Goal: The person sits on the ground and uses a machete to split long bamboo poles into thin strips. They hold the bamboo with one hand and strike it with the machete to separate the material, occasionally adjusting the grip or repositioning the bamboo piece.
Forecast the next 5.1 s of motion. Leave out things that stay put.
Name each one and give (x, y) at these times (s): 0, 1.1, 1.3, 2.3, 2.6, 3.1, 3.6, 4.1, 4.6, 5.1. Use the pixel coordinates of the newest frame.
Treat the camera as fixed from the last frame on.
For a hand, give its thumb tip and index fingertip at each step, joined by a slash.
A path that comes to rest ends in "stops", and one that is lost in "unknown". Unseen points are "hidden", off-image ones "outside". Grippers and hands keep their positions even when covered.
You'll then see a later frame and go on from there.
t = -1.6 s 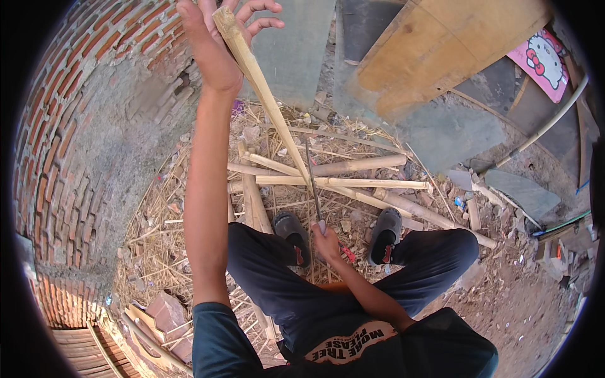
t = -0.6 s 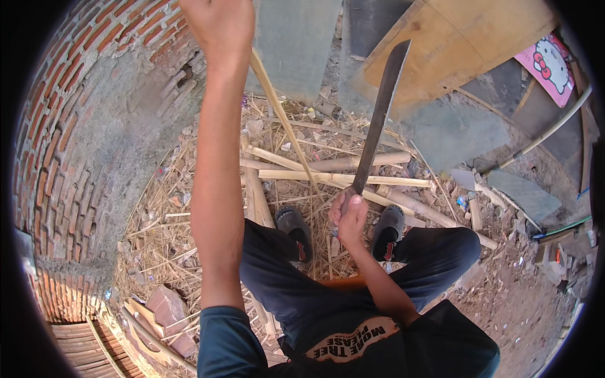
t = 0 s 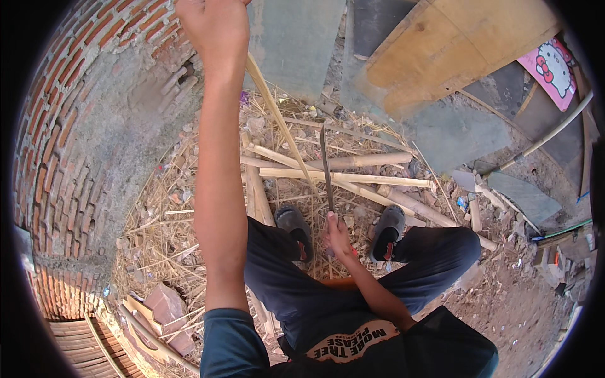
long split bamboo strip: (274, 109) (277, 114) (284, 110) (269, 117) (262, 113) (260, 113) (280, 112) (282, 109) (294, 104) (264, 113)
machete: (329, 187) (351, 144) (321, 204) (328, 186) (314, 199) (325, 191) (331, 187) (336, 186) (329, 213) (382, 169)
left hand: outside outside outside outside/(208, 11) outside/(215, 11) outside outside outside outside outside
right hand: (332, 213)/(329, 227) (340, 197)/(331, 206) (330, 216)/(330, 222) (332, 207)/(333, 222) (328, 222)/(331, 234) (332, 220)/(332, 233) (324, 226)/(323, 238) (330, 227)/(328, 239) (325, 235)/(327, 247) (393, 197)/(400, 200)

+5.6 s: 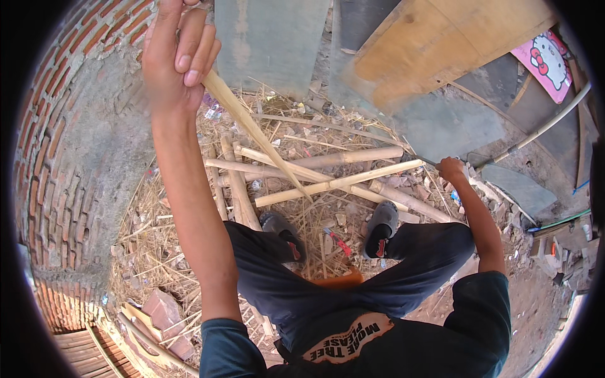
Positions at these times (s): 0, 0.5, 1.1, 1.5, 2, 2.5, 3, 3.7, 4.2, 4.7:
long split bamboo strip: (244, 118) (246, 115) (241, 118) (240, 120) (250, 112) (248, 120) (223, 140) (221, 141) (223, 132) (224, 134)
machete: (425, 162) (428, 186) (419, 157) (429, 184) (435, 163) (323, 193) (307, 194) (324, 198) (312, 189) (319, 199)
flat pale bamboo slat: (341, 182) (365, 179) (351, 177) stops
left hand: outside (156, 2)/outside (155, 3)/outside (149, 7)/outside outside outside (151, 49)/outside (130, 53)/(145, 22) (136, 10)/outside (151, 34)/outside
right hand: (443, 173)/(445, 169) (441, 184)/(442, 176) (432, 164)/(434, 160) (451, 189)/(449, 184) (452, 183)/(458, 179) (332, 226)/(334, 229) (317, 224)/(324, 227) (328, 226)/(332, 229) (319, 218)/(322, 225) (321, 224)/(323, 232)

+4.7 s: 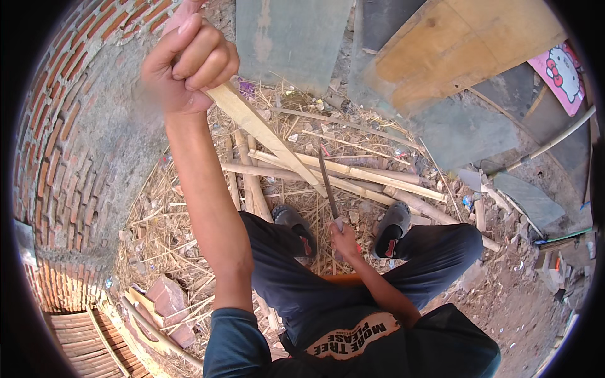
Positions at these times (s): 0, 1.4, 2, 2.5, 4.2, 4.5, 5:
long split bamboo strip: (251, 123) (257, 120) (230, 117) (231, 126) (347, 206) (320, 202) (314, 199)
machete: (331, 197) (334, 211) stops
red utility knife: hidden (350, 238) (348, 241) (374, 200) (465, 132) (447, 128) (451, 129)
left hand: (181, 21)/outside (193, 17)/outside (140, 149)/(179, 93) (235, 114)/(244, 115) (322, 305)/(330, 270) (314, 275)/(308, 244) (239, 271)/(208, 244)
right hand: (332, 221)/(334, 229) (349, 248)/(349, 245) (348, 245)/(355, 243) (370, 205)/(374, 206) (449, 121)/(437, 124) (435, 119)/(433, 126) (443, 116)/(443, 122)

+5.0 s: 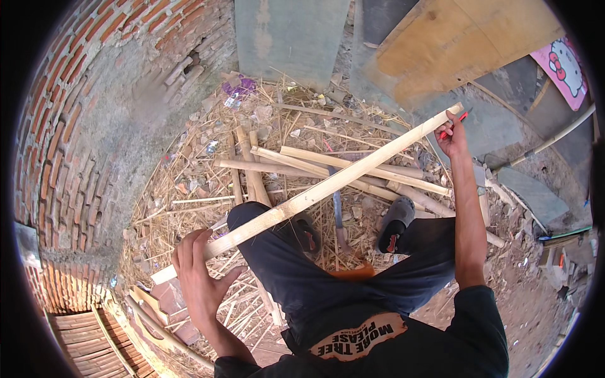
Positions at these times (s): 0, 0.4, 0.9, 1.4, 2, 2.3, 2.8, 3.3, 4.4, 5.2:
long split bamboo strip: (317, 194) (331, 185) (299, 156) (312, 143) (304, 145) (310, 146) (338, 156) (333, 157) (337, 162) (339, 168)
machete: (337, 210) (337, 210) (337, 210) (341, 203) (342, 191) (372, 133) (299, 187) (299, 178) (328, 143) (357, 93)
red utility knife: (456, 123) (436, 119) (359, 219) (361, 230) stops
left hand: (241, 267)/(210, 240) (238, 270)/(221, 266) (273, 260)/(258, 265) (302, 241)/(294, 244) (298, 231)/(288, 236) (306, 225)/(294, 230) (318, 237)/(320, 242) (310, 238)/(313, 256) (314, 254)/(312, 265) (287, 295)/(283, 294)
right hand: (448, 110)/(447, 116) (434, 108)/(422, 114) (358, 224)/(371, 218) (337, 239)/(342, 229) (351, 210)/(346, 222) (386, 211)/(385, 214) (355, 224)/(369, 203) (356, 214)/(371, 196) (371, 181)/(382, 166) (393, 140)/(402, 134)

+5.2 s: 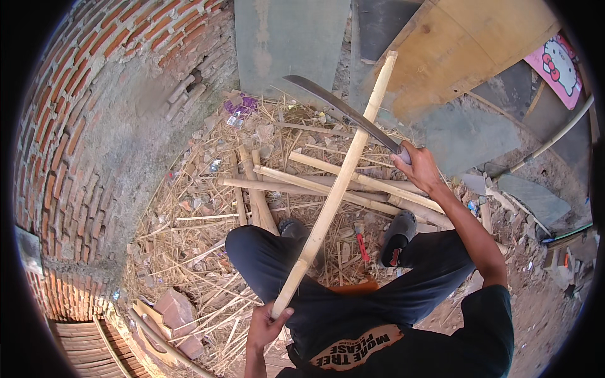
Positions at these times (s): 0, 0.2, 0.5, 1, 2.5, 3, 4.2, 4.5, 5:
long split bamboo strip: (340, 186) (339, 180) (345, 175) (342, 177) (331, 185) (337, 201) (336, 199) (345, 205) (345, 210)
machete: (354, 116) (339, 106) (384, 88) (384, 88) (330, 120) (347, 121) (333, 136) (335, 146) (347, 145)
left hand: (292, 310)/(288, 309) (289, 305)/(283, 305) (301, 313)/(287, 302) (303, 273)/(286, 277) (314, 268)/(305, 273) (310, 291)/(304, 289) (303, 291)/(290, 296) (303, 296)/(291, 299) (301, 308)/(294, 306)
right hand: (392, 157)/(401, 151) (364, 164)/(375, 165) (353, 148)/(372, 152) (364, 136)/(374, 145) (380, 167)/(375, 151) (395, 154)/(392, 145) (393, 162)/(390, 154) (393, 166)/(388, 158) (403, 161)/(395, 149)

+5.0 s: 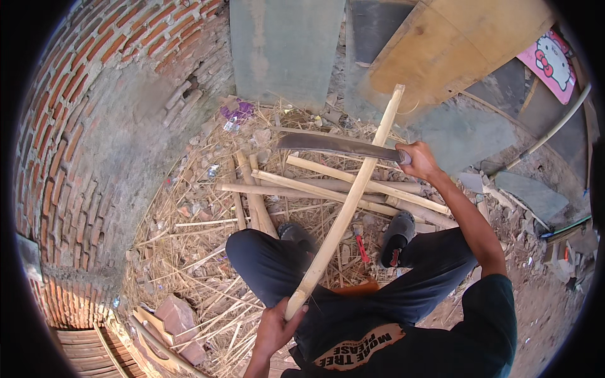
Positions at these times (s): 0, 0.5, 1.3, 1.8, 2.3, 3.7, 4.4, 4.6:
long split bamboo strip: (347, 211) (354, 213) (308, 188) (325, 185) (337, 208) (246, 246) (244, 236) (243, 239)
machete: (348, 146) (414, 93) (343, 145) (355, 130) (392, 127) (352, 207) (306, 218) (292, 212)
left hand: (304, 309)/(297, 307) (299, 322)/(293, 317) (301, 248)/(295, 250) (307, 254)/(309, 258) (311, 260)/(292, 244) (190, 245)/(223, 260) (234, 240)/(241, 243) (225, 243)/(241, 246)
right hand: (403, 162)/(395, 150) (436, 134)/(439, 133) (387, 203)/(392, 194) (358, 195)/(358, 198) (355, 169)/(359, 181) (364, 236)/(353, 256) (327, 240)/(329, 259) (318, 243)/(320, 261)

